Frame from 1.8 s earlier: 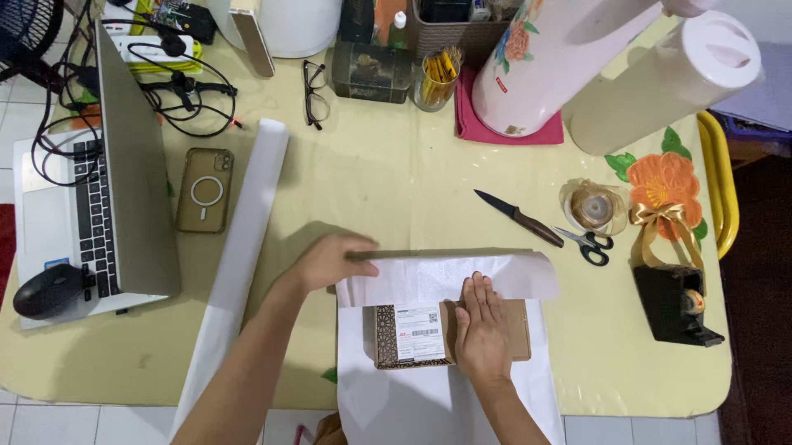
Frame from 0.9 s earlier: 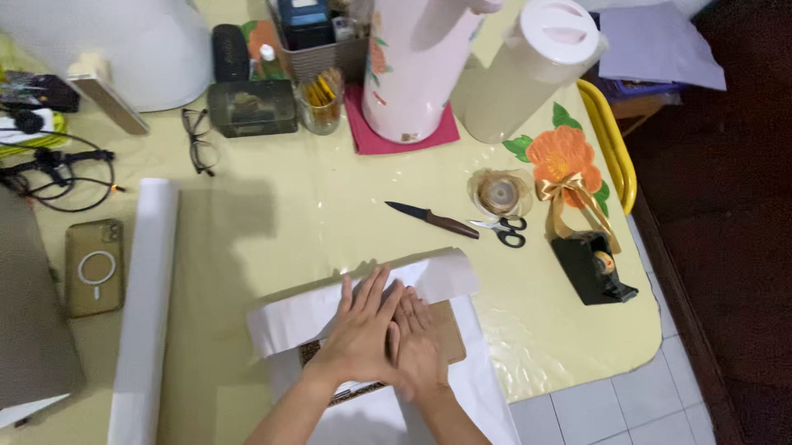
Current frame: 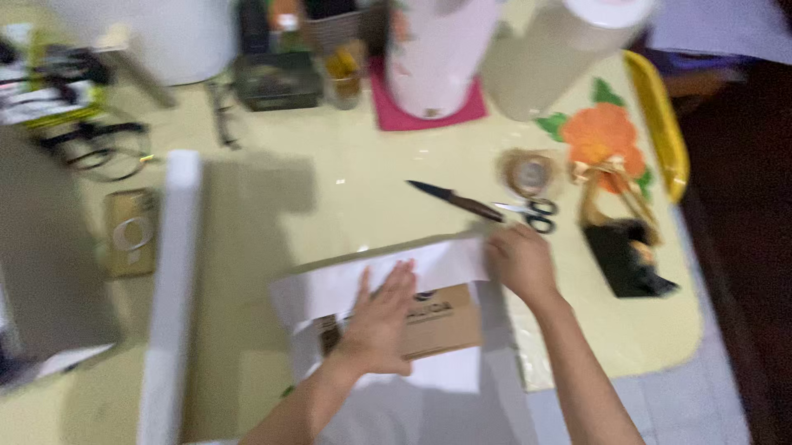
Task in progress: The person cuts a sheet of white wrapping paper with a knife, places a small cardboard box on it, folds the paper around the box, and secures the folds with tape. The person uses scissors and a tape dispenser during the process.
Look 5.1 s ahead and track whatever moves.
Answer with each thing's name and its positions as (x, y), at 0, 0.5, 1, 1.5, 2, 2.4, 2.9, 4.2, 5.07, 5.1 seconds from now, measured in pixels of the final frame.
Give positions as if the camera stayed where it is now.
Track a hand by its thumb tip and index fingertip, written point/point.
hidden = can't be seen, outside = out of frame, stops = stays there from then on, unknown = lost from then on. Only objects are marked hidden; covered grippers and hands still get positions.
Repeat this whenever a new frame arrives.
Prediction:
white wrapping paper sheet: (415, 389) (413, 393) (384, 340) (366, 333) (373, 323) (376, 321) (376, 320) (365, 322) (371, 319) (371, 319)
left hand: (399, 370)/(407, 276) (405, 366)/(407, 278) (402, 317)/(413, 278) (348, 289)/(371, 267) (371, 282)/(386, 242) (352, 283)/(335, 291) (340, 291)/(331, 287) (291, 296)/(273, 281) (276, 293)/(259, 283) (275, 294)/(258, 284)
right hand: (492, 247)/(493, 242) (524, 427)/(533, 431) (513, 310)/(481, 309) (403, 314)/(399, 260) (404, 270)/(406, 266) (400, 271)/(404, 269) (397, 270)/(407, 267) (398, 264)/(407, 261) stops

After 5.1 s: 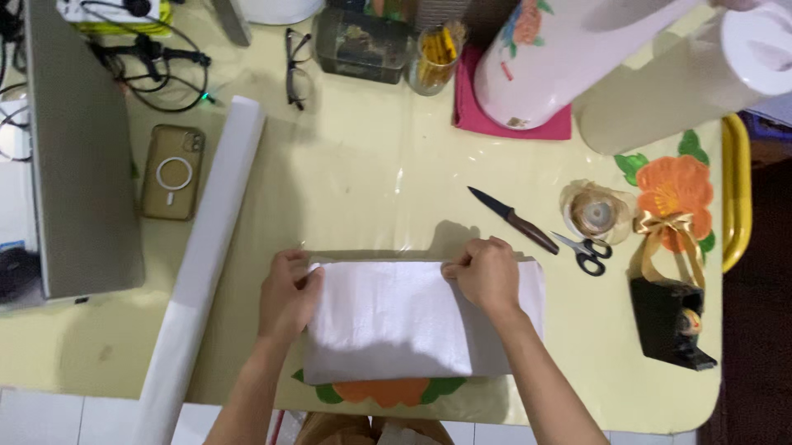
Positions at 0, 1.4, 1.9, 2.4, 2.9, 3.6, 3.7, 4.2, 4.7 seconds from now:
white wrapping paper sheet: (412, 319) (447, 316) (432, 319) (417, 324) (422, 332) (435, 384) (430, 384) (423, 382) (419, 379)
left hand: (320, 271)/(302, 255) (434, 272)/(420, 260) (437, 269)/(427, 259) (427, 257)/(417, 261) (424, 266)/(418, 256) (419, 257)/(411, 246) (410, 258)/(403, 249) (405, 258)/(393, 249) (404, 255)/(392, 246)
right hand: (446, 270)/(464, 269) (526, 276)/(540, 282) (460, 300)/(474, 254) (461, 293)/(460, 273) (480, 327)/(474, 322) (724, 343)/(716, 338) (701, 333)/(689, 334) (681, 331)/(677, 336) (691, 352)/(686, 348)

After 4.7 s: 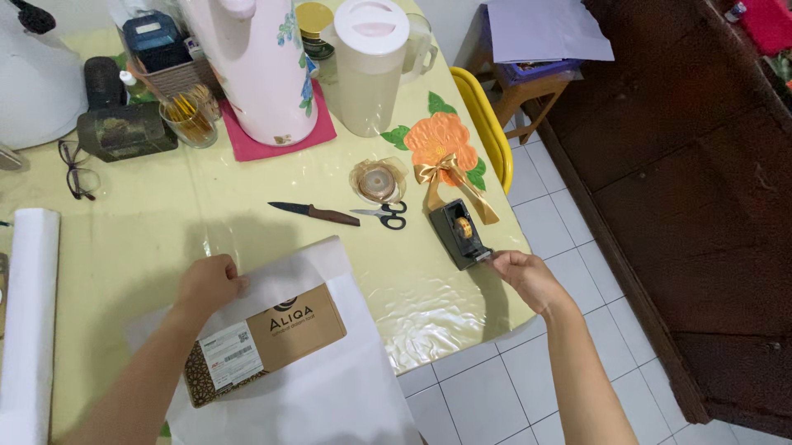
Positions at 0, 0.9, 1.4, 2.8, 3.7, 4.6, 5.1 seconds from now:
white wrapping paper sheet: (297, 389) (286, 401) (275, 400) (286, 400) (283, 385) (279, 394) (281, 394)
piece of clear tape: (486, 257) (286, 308) (251, 305) hidden hidden hidden hidden
piece of clear tape: hidden hidden hidden hidden (491, 260) (306, 279) (304, 279)
left hand: (244, 284)/(230, 280) (257, 299)/(237, 284) (248, 300)/(231, 285) (257, 316)/(281, 303) (267, 311)/(298, 289) (268, 318)/(303, 292) (273, 312)/(298, 292)
right hand: (497, 266)/(493, 265) (300, 310)/(306, 308) (258, 314)/(261, 309) (492, 261)/(501, 255) (491, 262)/(491, 268) (317, 279)/(308, 271) (320, 281)/(312, 271)

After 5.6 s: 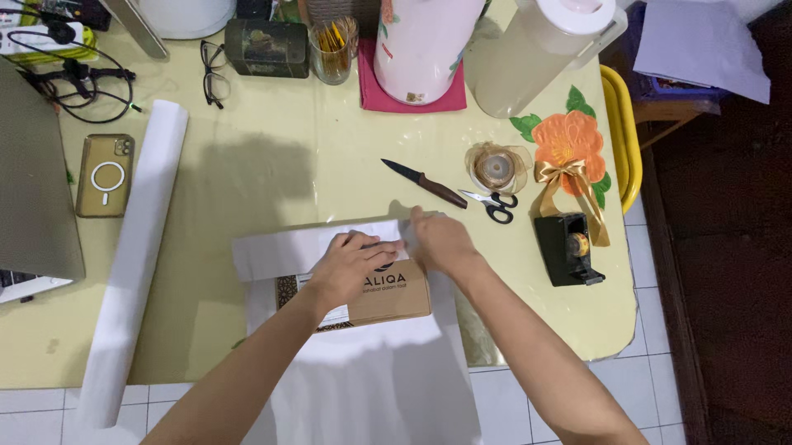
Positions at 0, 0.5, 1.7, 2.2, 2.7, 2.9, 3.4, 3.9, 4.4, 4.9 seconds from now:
white wrapping paper sheet: (359, 352) (361, 355) (358, 357) (333, 360) (334, 358) (335, 359) (337, 360) (364, 347) (348, 340) (330, 272)
small brown cardboard box: (355, 297) (353, 296) (348, 302) (348, 302) (348, 302) (348, 302) (348, 302) (343, 295) (343, 286) hidden
left hand: (359, 271)/(391, 257) (361, 272)/(401, 253) (322, 275)/(340, 239) (280, 280)/(239, 218) (275, 276)/(222, 220) (272, 277)/(221, 221) (259, 314)/(266, 285) (337, 331)/(364, 308) outside/(319, 376) (250, 248)/(236, 239)
right hand: (420, 255)/(424, 218) (599, 257)/(608, 259) (572, 308)/(572, 302) (294, 278)/(296, 266) (286, 274)/(286, 263) (283, 278)/(285, 257) (336, 268)/(327, 245) (416, 427)/(421, 426) (423, 364)/(409, 350) (359, 226)/(369, 216)

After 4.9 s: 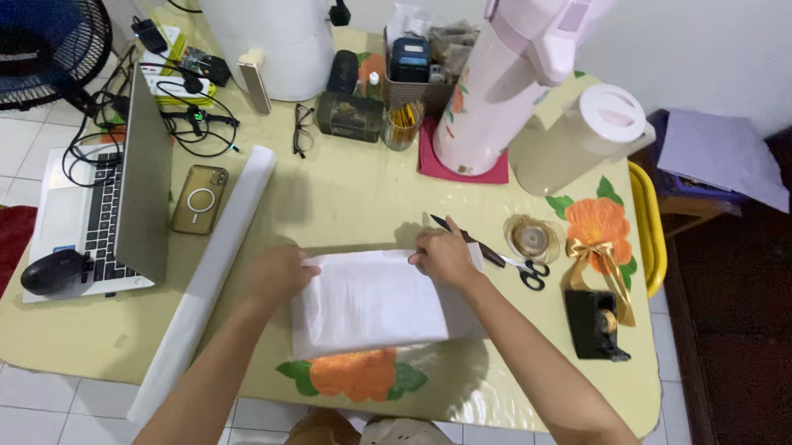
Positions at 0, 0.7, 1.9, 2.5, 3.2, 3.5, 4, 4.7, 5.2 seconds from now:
white wrapping paper sheet: (381, 300) (391, 301) (406, 302) (404, 299) (384, 303) stops
left hand: (317, 269)/(305, 260) (380, 260)/(373, 256) (394, 257)/(387, 255) (390, 254)/(386, 253) (349, 259)/(315, 244) (329, 266)/(321, 268) (319, 260)/(325, 262) stops
right hand: (411, 263)/(421, 256) (417, 266)/(423, 262) (474, 271)/(481, 276) (475, 263)/(482, 270) (375, 295)/(376, 265) (352, 296)/(354, 264) (350, 293)/(350, 263) (356, 260)/(356, 262) (353, 260)/(358, 261)

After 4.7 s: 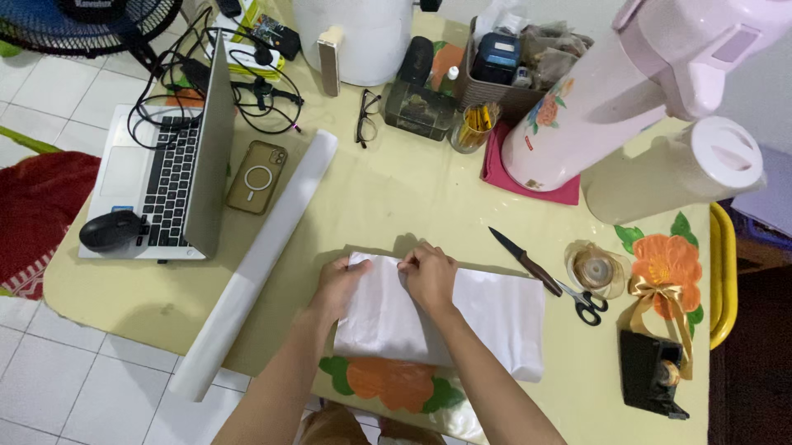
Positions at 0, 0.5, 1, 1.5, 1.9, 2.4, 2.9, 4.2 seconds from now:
white wrapping paper sheet: (433, 315) (435, 316) (438, 317) (443, 316) (436, 316) (427, 329) (412, 334) (409, 332)
left hand: (369, 263)/(371, 265) (370, 264)/(372, 266) (377, 266)/(376, 265) (385, 280)/(380, 274) (447, 352)/(445, 311) (445, 339)/(451, 303) (458, 351)/(457, 304) (450, 353)/(449, 301)
right hand: (407, 267)/(407, 270) (404, 266)/(408, 269) (406, 265)/(412, 266) (395, 264)/(409, 263) (405, 267)/(417, 265) (471, 316)/(480, 313) (496, 365)/(490, 356) (628, 412)/(629, 410)

